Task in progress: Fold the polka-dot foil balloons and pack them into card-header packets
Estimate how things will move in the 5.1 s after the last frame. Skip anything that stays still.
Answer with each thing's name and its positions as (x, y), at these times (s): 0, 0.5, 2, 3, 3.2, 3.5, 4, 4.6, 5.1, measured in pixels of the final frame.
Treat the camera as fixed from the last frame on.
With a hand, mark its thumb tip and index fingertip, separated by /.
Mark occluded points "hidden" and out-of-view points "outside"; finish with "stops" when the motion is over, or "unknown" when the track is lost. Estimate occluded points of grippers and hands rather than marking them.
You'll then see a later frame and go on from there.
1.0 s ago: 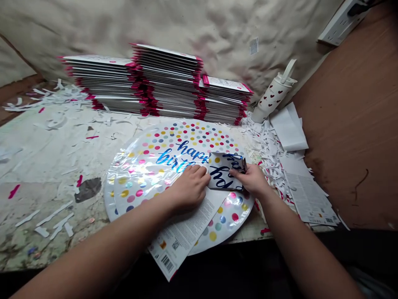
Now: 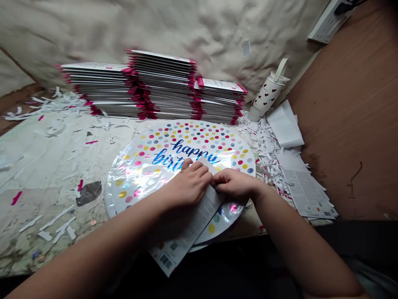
white printed card-header packet: (185, 223) (198, 197) (204, 206) (180, 184) (181, 183) (180, 177) (188, 174) (198, 178) (189, 183)
left hand: (205, 184)/(204, 187) (198, 169)/(185, 143) (183, 197)/(183, 213) (174, 239)/(184, 211) (186, 233)/(185, 218) (180, 204)/(178, 205) (183, 230)/(177, 245) (178, 196)/(179, 195) (175, 192)/(177, 196)
right hand: (218, 187)/(216, 186) (219, 180)/(214, 167) (240, 162)/(239, 161) (207, 215)/(196, 208) (204, 216)/(194, 209) (201, 197)/(201, 194) (204, 200)/(191, 188) (191, 215)/(185, 205) (192, 204)/(196, 209)

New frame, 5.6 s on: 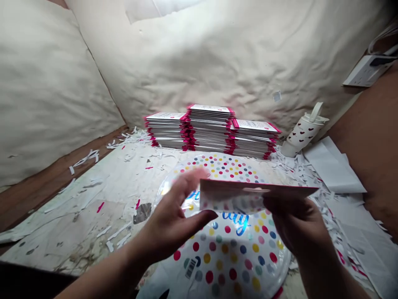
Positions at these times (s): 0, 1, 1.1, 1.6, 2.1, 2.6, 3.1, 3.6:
polka-dot foil birthday balloon: (227, 226) (227, 226) (219, 206) (229, 218) (229, 215) (225, 196) (227, 213) (222, 211)
left hand: (209, 214)/(211, 192) (228, 241)/(224, 237) outside (212, 262)/(213, 271) (194, 242)/(198, 247) (175, 242)/(181, 216) (175, 228)/(188, 233) (165, 216)/(180, 208)
right hand: (266, 203)/(260, 193) (255, 297)/(238, 271) (259, 288)/(242, 278) (258, 280)/(267, 283) (228, 261)/(241, 254) (254, 219)/(253, 220) (254, 284)/(235, 240) (288, 239)/(273, 225)

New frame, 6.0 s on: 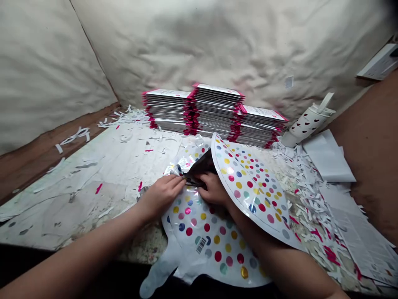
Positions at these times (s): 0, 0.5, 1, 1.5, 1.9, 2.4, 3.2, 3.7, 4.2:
polka-dot foil birthday balloon: (249, 187) (252, 181) (310, 149) (250, 226) (250, 222) (253, 215) (231, 221) (232, 220) (255, 185)
polka-dot foil birthday balloon: (205, 228) (205, 228) (235, 202) (211, 202) (220, 201) (234, 215) stops
left hand: (181, 190)/(188, 185) (199, 208)/(200, 188) (215, 220)/(220, 187) (209, 159)/(215, 145) (229, 143)/(229, 141) (224, 157)/(229, 154) unknown
right hand: (200, 189)/(193, 179) (212, 167)/(211, 170) (343, 155)/(338, 156) (262, 262)/(249, 249) (268, 258)/(255, 248) (276, 240)/(262, 234) (274, 211)/(262, 204) (266, 206)/(254, 195) (271, 187)/(264, 186)

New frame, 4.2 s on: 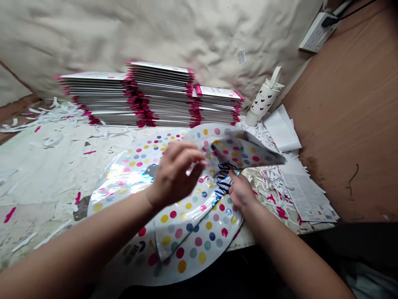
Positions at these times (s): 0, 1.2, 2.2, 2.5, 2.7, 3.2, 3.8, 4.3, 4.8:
polka-dot foil birthday balloon: (215, 170) (190, 171) (181, 189) (187, 212) (189, 198) (181, 183) (190, 181) (207, 217) (206, 185)
left hand: (203, 163)/(204, 157) (188, 225)/(196, 215) (196, 208)/(204, 209) (208, 187)/(215, 173) (205, 182)/(208, 168) (195, 226)/(193, 197) (192, 214)/(188, 189) (191, 222)/(208, 207) (191, 195)/(187, 206)
right hand: (228, 169)/(224, 169) (196, 206)/(177, 197) (208, 206)/(193, 203) (215, 216)/(200, 212) (217, 200)/(212, 206) (214, 176)/(213, 173) (218, 195)/(210, 189) (227, 210)/(228, 190) (221, 185)/(219, 193)

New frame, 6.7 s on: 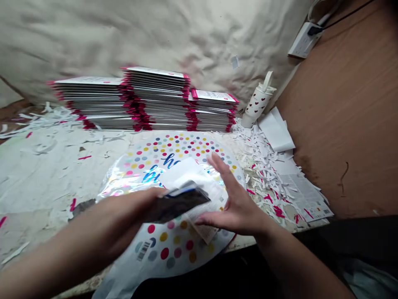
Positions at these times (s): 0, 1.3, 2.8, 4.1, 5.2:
polka-dot foil birthday balloon: (180, 202) (209, 178) hidden hidden hidden
white printed card-header packet: (199, 183) (179, 245) (188, 174) (210, 231) (212, 227)
left hand: (150, 222)/(171, 210) (191, 191)/(189, 192) (170, 177)/(165, 163) (188, 211)/(186, 229) (189, 213)/(190, 229)
right hand: (200, 221)/(205, 169) (211, 179)/(212, 177) (205, 183)/(199, 174) (196, 203)/(190, 207) (228, 179)/(223, 182)

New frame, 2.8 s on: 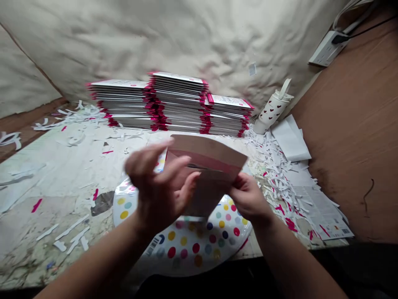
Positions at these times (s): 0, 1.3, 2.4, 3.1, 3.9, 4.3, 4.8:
white printed card-header packet: (204, 174) (219, 234) (221, 231) (223, 230) (200, 197) (203, 191) (213, 182)
left hand: (189, 176)/(186, 162) (202, 210)/(199, 227) (203, 213)/(202, 228) (203, 214)/(204, 232) (188, 239)/(201, 229) (193, 230)/(196, 225) (193, 202)/(190, 202)
right hand: (222, 185)/(215, 175) (209, 203)/(204, 206) (241, 183)/(236, 185) (251, 179)/(247, 178) (214, 236)/(203, 225) (213, 224)/(212, 228) (218, 213)/(207, 200)

